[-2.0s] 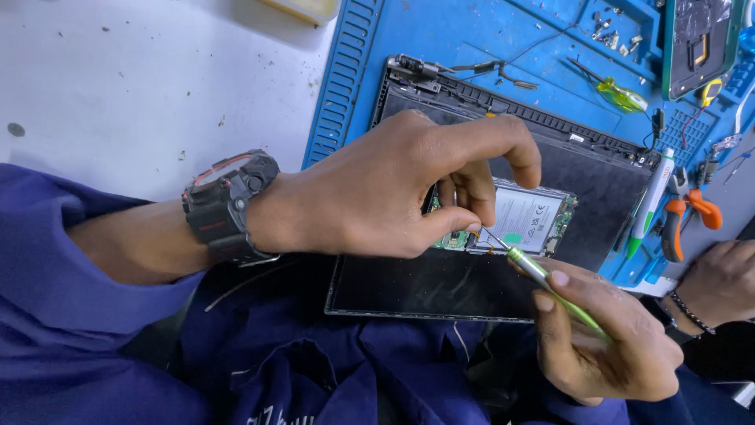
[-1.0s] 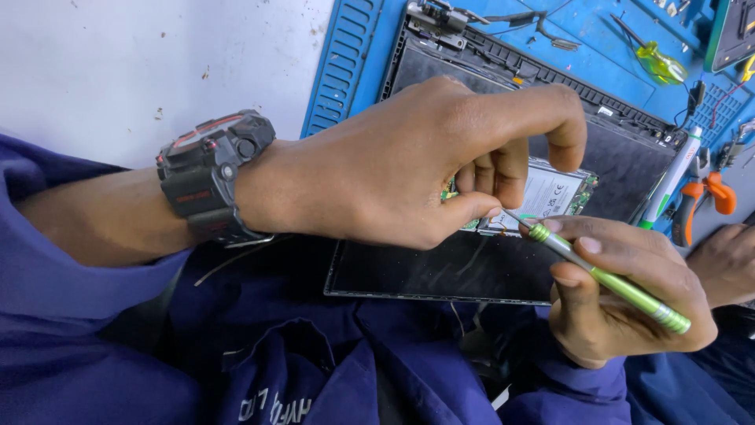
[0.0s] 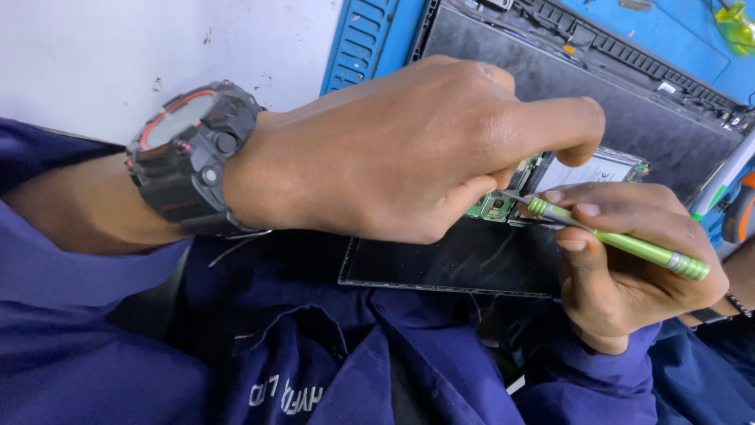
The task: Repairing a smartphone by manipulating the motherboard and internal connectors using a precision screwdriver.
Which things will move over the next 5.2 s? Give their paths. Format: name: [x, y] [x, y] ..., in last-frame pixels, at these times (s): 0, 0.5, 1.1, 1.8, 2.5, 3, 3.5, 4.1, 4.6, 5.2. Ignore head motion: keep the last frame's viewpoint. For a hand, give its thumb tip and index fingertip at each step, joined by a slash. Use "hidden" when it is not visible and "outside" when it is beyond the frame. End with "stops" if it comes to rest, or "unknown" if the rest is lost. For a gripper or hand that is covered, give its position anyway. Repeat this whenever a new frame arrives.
green precision screwdriver: [606, 236] [587, 237] [578, 242] [558, 255] [517, 230] [506, 227] [545, 247] [515, 241] [531, 245] [517, 235]
left hand: [480, 158]/[554, 168] [467, 152]/[540, 148] [449, 153]/[511, 160] [455, 156]/[504, 158] [446, 170]/[506, 187] [451, 155]/[554, 188] [445, 159]/[525, 184] [438, 158]/[519, 188] [436, 165]/[509, 189] [441, 154]/[516, 186]
right hand: [566, 224]/[584, 212] [541, 226]/[565, 210] [532, 229]/[561, 214] [510, 234]/[525, 224] [529, 245]/[534, 228] [531, 278]/[528, 237] [525, 256]/[578, 238] [565, 272]/[532, 251] [506, 261]/[574, 248] [508, 269]/[547, 231]

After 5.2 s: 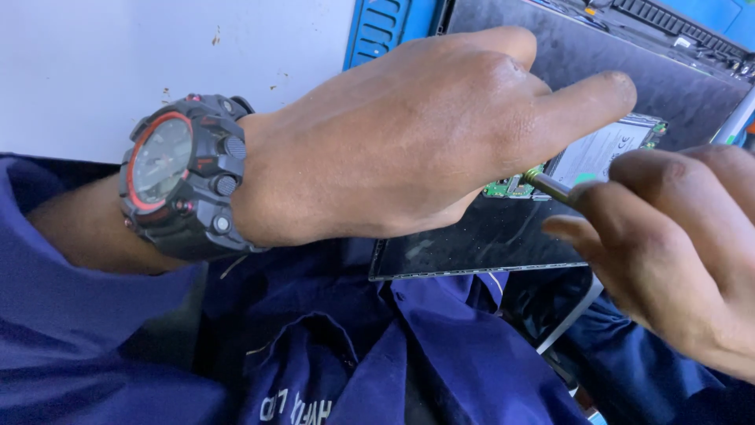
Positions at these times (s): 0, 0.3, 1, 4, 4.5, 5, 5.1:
green precision screwdriver: [560, 192] [566, 198] [550, 192] [697, 238] [677, 237] [667, 226] [670, 225]
left hand: [481, 114]/[572, 138] [476, 119]/[556, 137] [476, 111]/[556, 145] outside unknown
right hand: [555, 228]/[591, 184] [547, 227]/[607, 192] [552, 217]/[586, 186] [702, 254]/[711, 229] [685, 250]/[695, 230] [676, 241]/[687, 219] [679, 243]/[692, 218]

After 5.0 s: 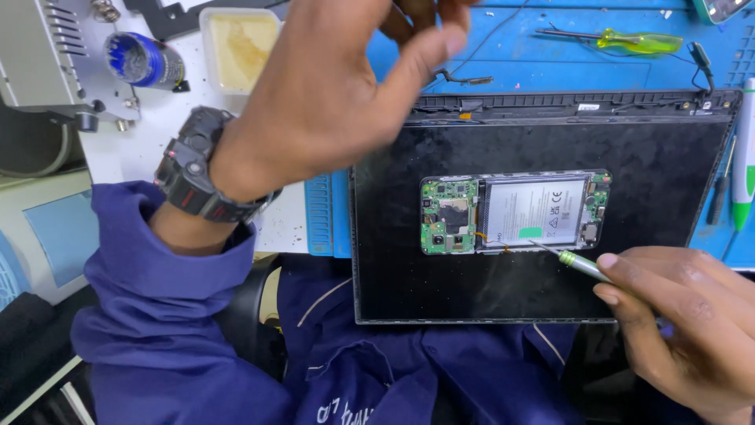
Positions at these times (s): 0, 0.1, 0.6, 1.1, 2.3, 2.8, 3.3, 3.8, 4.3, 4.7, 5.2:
green precision screwdriver: [592, 269] [594, 268] [568, 283] [564, 278] [577, 297] [584, 288] [566, 282] [556, 281] [560, 279] [527, 263] [483, 224]
left hand: [448, 30]/[456, 26] [495, 126]/[517, 100] [495, 212]/[519, 191] [492, 212]/[508, 188] [481, 215]/[499, 195] [468, 208]/[499, 211] [433, 193]/[489, 204] [427, 177]/[467, 187] [398, 153]/[410, 159] [407, 159]/[416, 168] [407, 149]/[411, 163]
right hand: [606, 284]/[609, 261] [611, 286]/[610, 260] [568, 290]/[586, 293] [559, 283]/[577, 284] [561, 305]/[584, 289] [568, 286]/[577, 267] [546, 275]/[555, 253] [541, 278]/[549, 259] [542, 272]/[553, 255] [505, 259]/[517, 245] [494, 239]/[484, 221]

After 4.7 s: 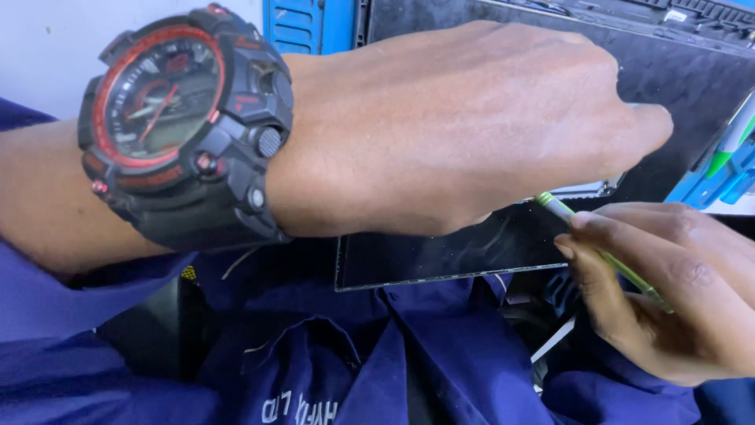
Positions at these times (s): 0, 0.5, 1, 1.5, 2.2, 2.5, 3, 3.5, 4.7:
green precision screwdriver: [599, 249] [555, 196] [588, 224] [556, 226] [558, 239] [569, 248] [553, 247] [545, 247] [557, 247]
left hand: [367, 74]/[383, 89] [370, 60]/[378, 82] [472, 75]/[485, 129] [525, 65]/[522, 134] [514, 105]/[508, 158] [521, 125]/[530, 155] [504, 123]/[524, 164] [511, 120]/[527, 160] [539, 76]/[528, 149]
right hand: [569, 242]/[580, 223] [566, 218]/[562, 194] [550, 247]/[636, 236] [556, 261]/[578, 233] [563, 267]/[587, 239] [545, 278]/[593, 223] [590, 260]/[580, 259] [588, 280]/[570, 255] [537, 262]/[591, 263]

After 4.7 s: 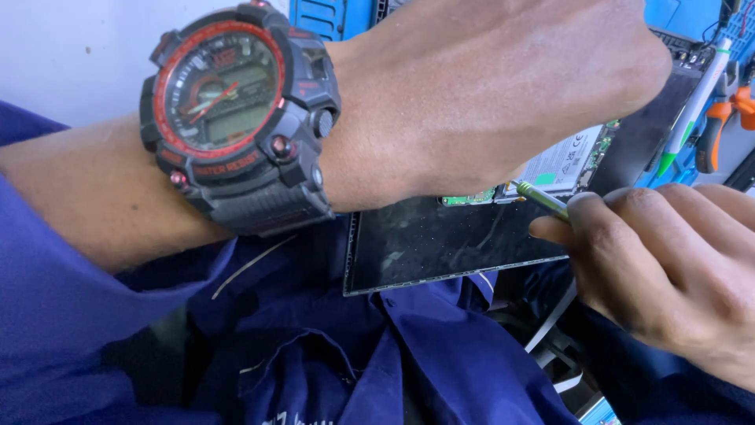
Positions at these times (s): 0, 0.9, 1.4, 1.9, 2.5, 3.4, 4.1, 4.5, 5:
green precision screwdriver: [554, 207] [571, 218] [686, 310] [665, 267] [626, 256] hidden [598, 218] [561, 214] [554, 212]
left hand: [531, 57]/[528, 117] [515, 69]/[542, 94] [634, 102]/[695, 54] [555, 289]/[542, 247] [534, 250]/[532, 231] [495, 293]/[494, 253] [435, 261]/[441, 243] [436, 261]/[438, 249] [430, 261]/[431, 246]
right hand: [539, 220]/[584, 218] [561, 230]/[581, 216] [673, 278]/[679, 277] [651, 285]/[644, 252] [622, 282]/[601, 248] unknown

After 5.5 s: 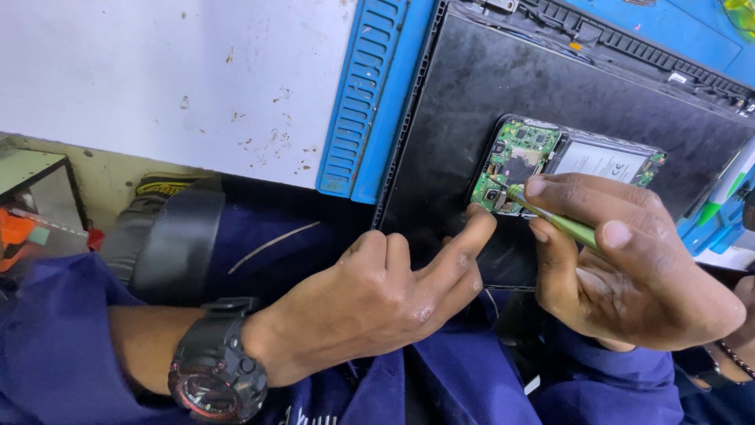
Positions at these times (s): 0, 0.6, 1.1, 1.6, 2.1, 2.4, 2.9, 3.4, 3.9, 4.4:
green precision screwdriver: [574, 230] [555, 234] [551, 234] [675, 326] [723, 327] [701, 322] [691, 316] [685, 313] stops
left hand: [445, 264]/[445, 253] [449, 267]/[449, 248] [453, 270]/[453, 250] [453, 265]/[454, 263] [506, 266]/[476, 268] [515, 263]/[486, 268] [509, 263]/[487, 265] [509, 264]/[486, 265] [508, 263]/[484, 264] [511, 269]/[487, 265]
right hand: [541, 233]/[611, 223] [552, 223]/[582, 243] [540, 226]/[573, 236] [651, 327]/outside [710, 322]/outside [692, 317]/outside [676, 310]/outside [670, 306]/outside [668, 306]/[753, 313] [668, 308]/[749, 313]

